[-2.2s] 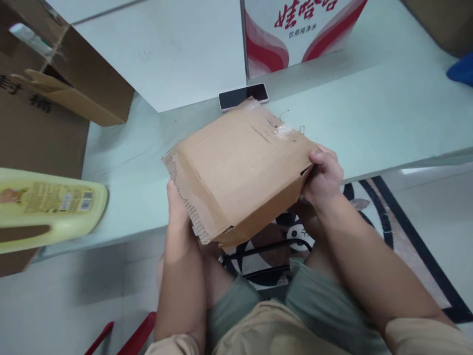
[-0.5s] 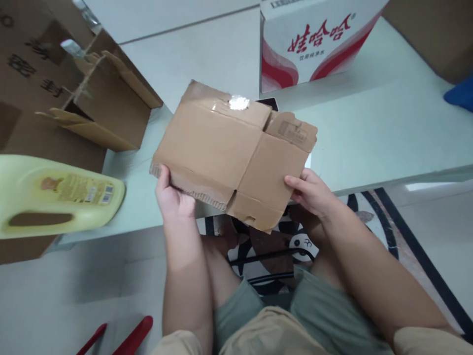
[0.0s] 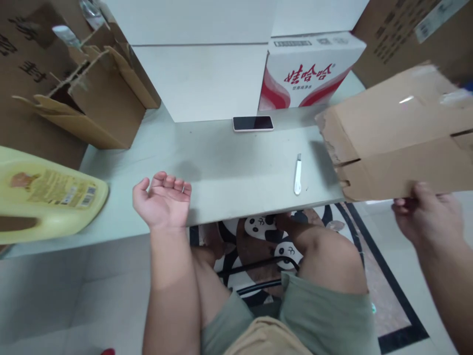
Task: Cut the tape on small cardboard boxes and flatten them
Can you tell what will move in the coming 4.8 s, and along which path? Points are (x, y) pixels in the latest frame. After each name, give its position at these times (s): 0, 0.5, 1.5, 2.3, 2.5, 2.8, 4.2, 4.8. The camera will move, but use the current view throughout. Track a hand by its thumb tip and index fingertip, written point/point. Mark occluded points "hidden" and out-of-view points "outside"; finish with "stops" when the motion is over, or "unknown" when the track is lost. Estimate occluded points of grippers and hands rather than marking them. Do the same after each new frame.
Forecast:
small cardboard box: (403, 136) (352, 85) stops
small cardboard box: (96, 106) (96, 106) (96, 106) (241, 182) (240, 209) (224, 202) (218, 138) (234, 182)
left hand: (145, 176)/(158, 177) (143, 173)/(155, 176) (98, 196)/(114, 219) (127, 189)/(108, 175) (182, 177)/(139, 162) unknown
right hand: (404, 176)/(416, 187) (355, 121)/(365, 125) (108, 139)/(73, 107) (247, 203)/(241, 172) (269, 231)/(257, 198) (273, 209)/(280, 170) (279, 205)/(267, 174) (282, 192)/(271, 185)

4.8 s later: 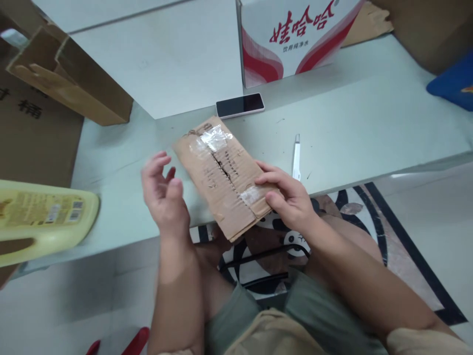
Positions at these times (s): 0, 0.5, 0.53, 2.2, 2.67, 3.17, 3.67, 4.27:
small cardboard box: (225, 177) (227, 179) (227, 179) (234, 169) (234, 169) (236, 169) (235, 168) (222, 162)
white utility knife: (296, 158) (296, 158) (296, 158) hidden (301, 237) (306, 241) (336, 179) (296, 140)
left hand: (187, 178)/(176, 163) (211, 185)/(208, 171) (211, 185)/(208, 171) (265, 220)/(252, 205) (265, 220)/(253, 204) (266, 220)/(253, 204) (263, 219)/(251, 203) (238, 211)/(227, 185)
right hand: (263, 194)/(253, 184) (279, 174)/(268, 165) (280, 169)/(273, 160) unknown

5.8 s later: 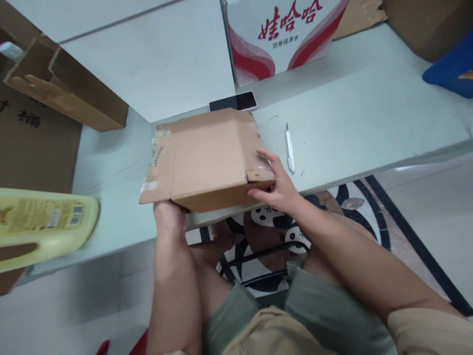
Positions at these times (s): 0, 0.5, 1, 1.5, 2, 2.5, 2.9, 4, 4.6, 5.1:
small cardboard box: (208, 161) (220, 168) (216, 191) (204, 158) (263, 142) outside (366, 17) stops
small cardboard box: (70, 89) (70, 89) (70, 89) (70, 89) (70, 89) (70, 89) (70, 89) (70, 89) outside (179, 196)
right hand: (245, 193)/(252, 151) (282, 156)/(270, 152) (269, 162)/(266, 151) (274, 169)/(266, 173) (304, 193)/(309, 192) outside (355, 101)/(359, 98) (128, 163)/(108, 147) (81, 141)/(63, 124) (212, 199)/(227, 150)

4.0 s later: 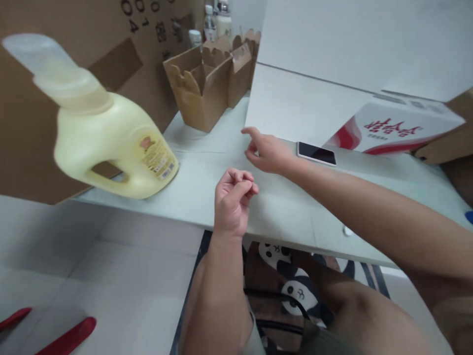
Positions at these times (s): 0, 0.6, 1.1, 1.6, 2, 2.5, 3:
small cardboard box: (200, 91) (208, 100) (303, 206) (313, 224) (278, 188) (313, 194) (303, 195)
left hand: (254, 183)/(239, 185) (211, 181)/(204, 184) (240, 175)/(260, 171) (319, 188)/(315, 182) (273, 172)/(273, 166) (315, 215)/(299, 237) (363, 246)/(332, 228)
right hand: (249, 153)/(239, 133) (222, 118)/(219, 101) (344, 225)/(374, 195) (419, 251)/(380, 237) (381, 221)/(336, 218) (396, 238)/(373, 221) (363, 246)/(356, 233)

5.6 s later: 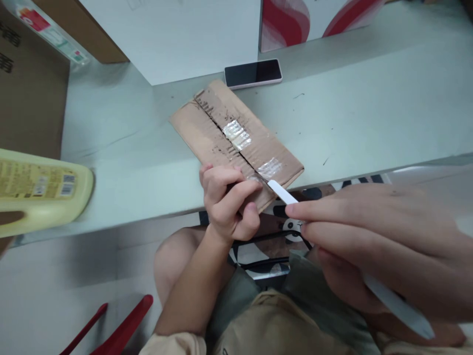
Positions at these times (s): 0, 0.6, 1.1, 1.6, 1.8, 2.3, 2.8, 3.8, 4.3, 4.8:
small cardboard box: (235, 143) (236, 143) (236, 142) (236, 144) (224, 135) (192, 124) (237, 128) (247, 157) (235, 167) (200, 126)
white utility knife: (344, 254) (357, 241) (354, 235) (359, 131) (328, 132) (307, 149) stops
left hand: (254, 206)/(262, 188) (253, 204)/(262, 187) (252, 205)/(261, 187) (272, 201)/(251, 172) (248, 188)/(217, 159) (153, 159)/(150, 158) (172, 151)/(184, 151) unknown
right hand: (305, 237)/(302, 249) (326, 229)/(308, 239) (326, 220)/(299, 230) (309, 152)/(312, 128) (293, 160)/(299, 141) (274, 174)/(273, 168) (282, 170)/(280, 130) (322, 148)/(300, 143) (323, 141)/(308, 144) (307, 152)/(299, 167)

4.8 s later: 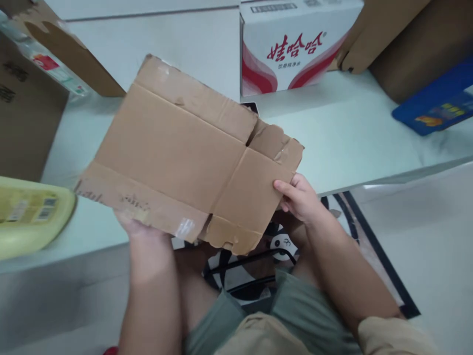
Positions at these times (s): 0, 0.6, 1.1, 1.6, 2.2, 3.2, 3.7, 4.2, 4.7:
small cardboard box: (192, 158) (449, 50) (361, 13) stops
small cardboard box: (85, 59) (85, 59) (85, 59) (85, 59) (85, 59) (96, 136) (228, 170) (249, 167) (244, 171)
left hand: (123, 174)/(144, 172) (142, 180)/(147, 187) (141, 177)/(153, 188) (95, 197)/(106, 206) (29, 221)/(38, 229) (55, 213)/(58, 206) (139, 154)/(162, 156) (208, 149)/(205, 140) (206, 160)/(204, 150)
right hand: (275, 179)/(274, 189) (455, 138)/(454, 147) (388, 48)/(384, 54) (273, 158)/(270, 157) (112, 126)/(106, 115) (115, 151)/(134, 168) (271, 177)/(276, 176) (301, 173)/(285, 163) (304, 182)/(289, 157)

